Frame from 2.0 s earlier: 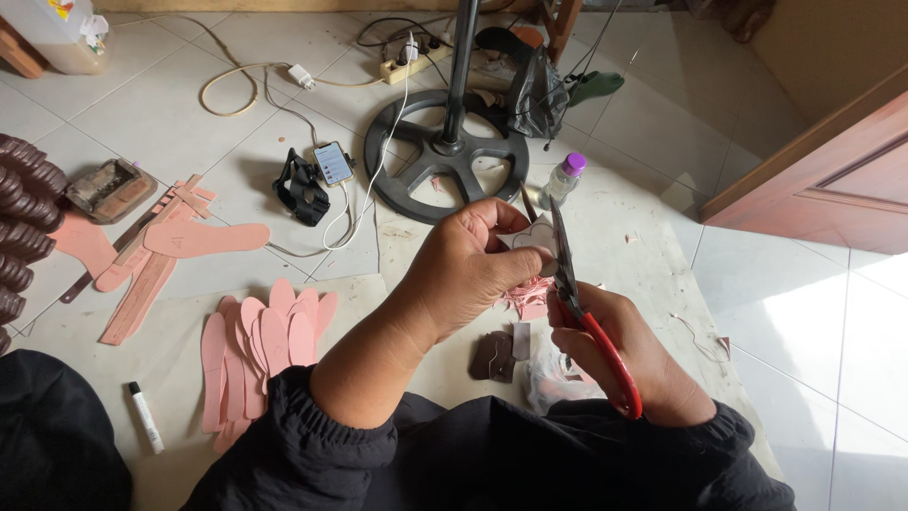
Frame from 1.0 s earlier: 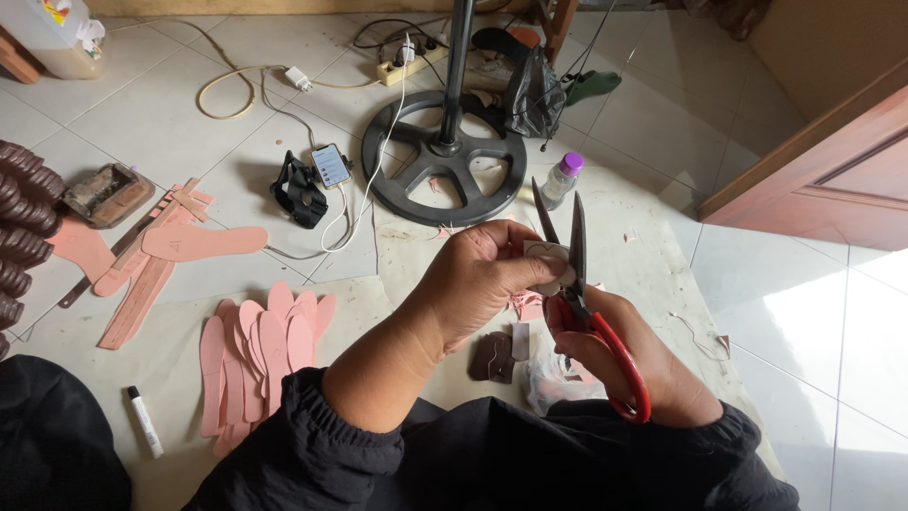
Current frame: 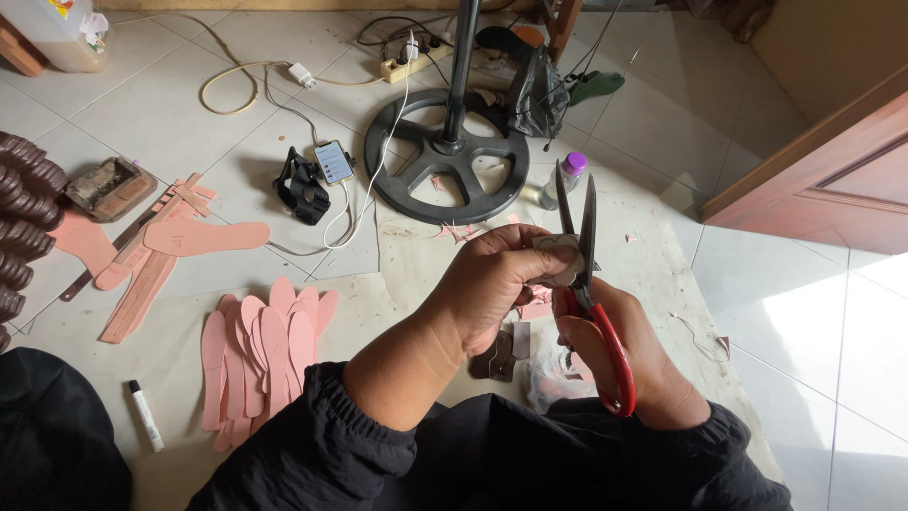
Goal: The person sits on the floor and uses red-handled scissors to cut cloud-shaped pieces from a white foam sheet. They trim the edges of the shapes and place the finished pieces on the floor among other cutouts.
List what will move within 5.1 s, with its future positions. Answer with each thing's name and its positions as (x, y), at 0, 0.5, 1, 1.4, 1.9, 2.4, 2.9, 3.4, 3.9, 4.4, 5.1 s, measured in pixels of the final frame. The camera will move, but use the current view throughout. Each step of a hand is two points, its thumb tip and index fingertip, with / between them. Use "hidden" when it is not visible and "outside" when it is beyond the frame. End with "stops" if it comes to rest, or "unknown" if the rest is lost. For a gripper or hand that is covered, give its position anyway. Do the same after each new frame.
red-handled scissors: (585, 295) (584, 290) (581, 287) (581, 286) (572, 278) (557, 284) (563, 290) (573, 295) (568, 293) (588, 275) (565, 292)
white cloud-shaped foam piece: (558, 258) (557, 249) (556, 247) (556, 247) (545, 240) (521, 244) (526, 248) (533, 245) (532, 250) (524, 237) (528, 222)
left hand: (561, 253)/(566, 247) (561, 250)/(568, 242) (565, 240)/(569, 240) (565, 237)/(570, 236) (550, 232)/(555, 231) (532, 241)/(533, 239) (538, 246)/(539, 242) (544, 246)/(546, 243) (547, 249)/(548, 252) (542, 249)/(540, 226) (536, 236)/(540, 233)
right hand: (565, 323)/(565, 321) (565, 319)/(565, 316) (562, 318)/(567, 318) (562, 316)/(567, 317) (552, 307)/(556, 311) (546, 317)/(549, 316) (556, 323)/(557, 324) (563, 330)/(558, 334) (557, 323)/(558, 317) (565, 294)/(563, 311) (545, 320)/(541, 318)

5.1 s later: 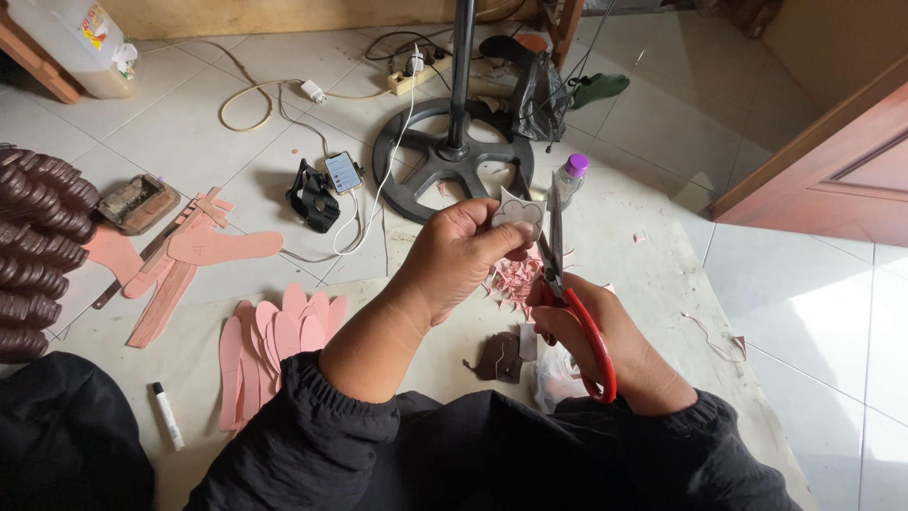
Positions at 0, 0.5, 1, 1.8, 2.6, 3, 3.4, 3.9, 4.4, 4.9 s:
red-handled scissors: (558, 285) (555, 287) (558, 288) (554, 292) (552, 303) (555, 303) (560, 304) (569, 304) stops
white cloud-shaped foam piece: (518, 217) (519, 227) (523, 226) (516, 234) (510, 242) (522, 253) (534, 262) (543, 263) (547, 271) (552, 272)
left hand: (525, 230)/(531, 228) (528, 244)/(532, 240) (530, 242)/(540, 237) (522, 248)/(533, 247) (516, 256)/(516, 258) (526, 260)/(527, 254) (536, 267)/(536, 268) (547, 264)/(545, 250) (545, 265)/(548, 259) (552, 265)/(552, 258)
right hand: (538, 313)/(536, 312) (539, 315)/(540, 315) (538, 316)/(541, 318) (539, 321)/(543, 323) (543, 332)/(551, 336) (545, 340)/(544, 337) (547, 342)/(543, 333) (553, 334)/(552, 330) stops

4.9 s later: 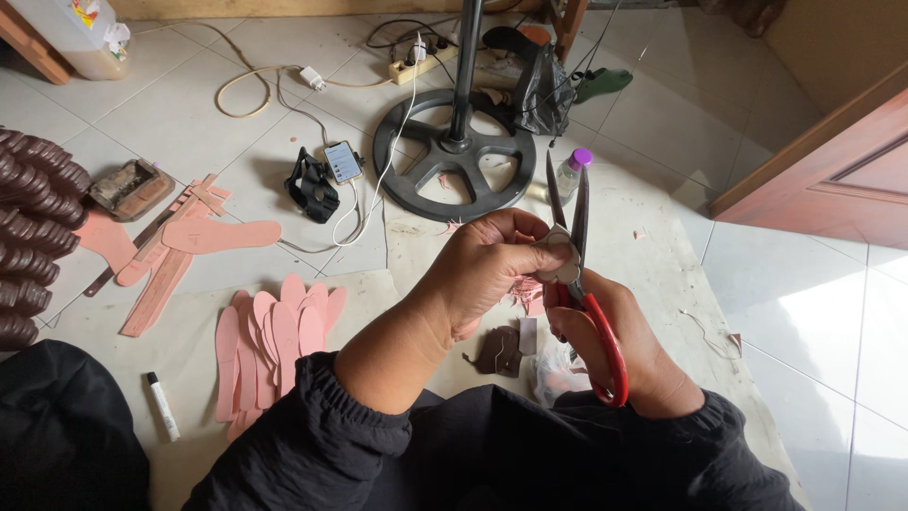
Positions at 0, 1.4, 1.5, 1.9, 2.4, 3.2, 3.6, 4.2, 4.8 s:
white cloud-shaped foam piece: (558, 255) (542, 243) (541, 243) (533, 248) (533, 246) (531, 254) (527, 241) (540, 222) (538, 226)
left hand: (557, 248)/(557, 242) (546, 235)/(549, 233) (545, 233)/(548, 233) (540, 243)/(544, 245) (540, 243)/(541, 246) (540, 252)/(529, 263) (544, 248)/(545, 237) (554, 228)/(556, 236) (548, 240)/(546, 247)

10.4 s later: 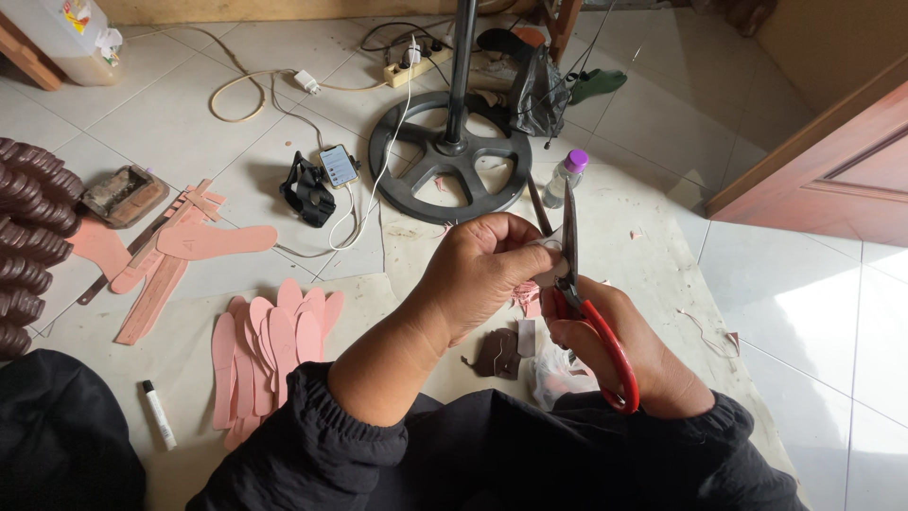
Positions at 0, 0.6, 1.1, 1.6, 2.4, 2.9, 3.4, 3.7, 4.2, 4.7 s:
red-handled scissors: (572, 295) (576, 293) (577, 288) (574, 287) (581, 286) (580, 284) (576, 287) (576, 285) (582, 274) (582, 277)
white cloud-shaped foam piece: (549, 257) (556, 259) (549, 252) (546, 248) (553, 244) (545, 241) (536, 246) (535, 243) (544, 220) (544, 225)
left hand: (548, 251)/(545, 252) (555, 251)/(552, 246) (549, 244)/(552, 237) (548, 238)/(553, 239) (556, 235)/(560, 237) (553, 237)/(552, 245) (546, 246)/(546, 246) (544, 245)/(545, 242) (555, 221)/(557, 216) (555, 227)/(555, 222)
right hand: (557, 329)/(555, 324) (560, 327)/(560, 324) (560, 318)/(563, 318) (557, 321)/(555, 315) (568, 322)/(567, 320) (567, 315)/(572, 318) (564, 324)/(570, 322) (565, 320)/(571, 319) (563, 305)/(567, 307) (563, 310)/(569, 310)

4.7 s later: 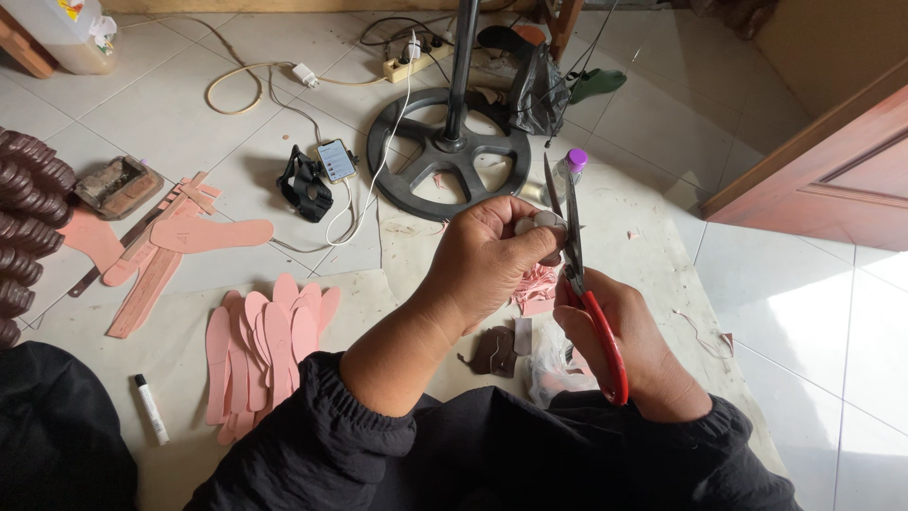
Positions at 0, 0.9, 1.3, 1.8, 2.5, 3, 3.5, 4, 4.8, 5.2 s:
left hand: (553, 232)/(553, 226) (549, 242)/(552, 237) (548, 231)/(545, 222) (551, 240)/(544, 219) (551, 234)/(543, 207) (552, 238)/(537, 205) (546, 239)/(527, 203) (549, 237)/(547, 222) (557, 241)/(557, 224) (556, 241)/(555, 241)

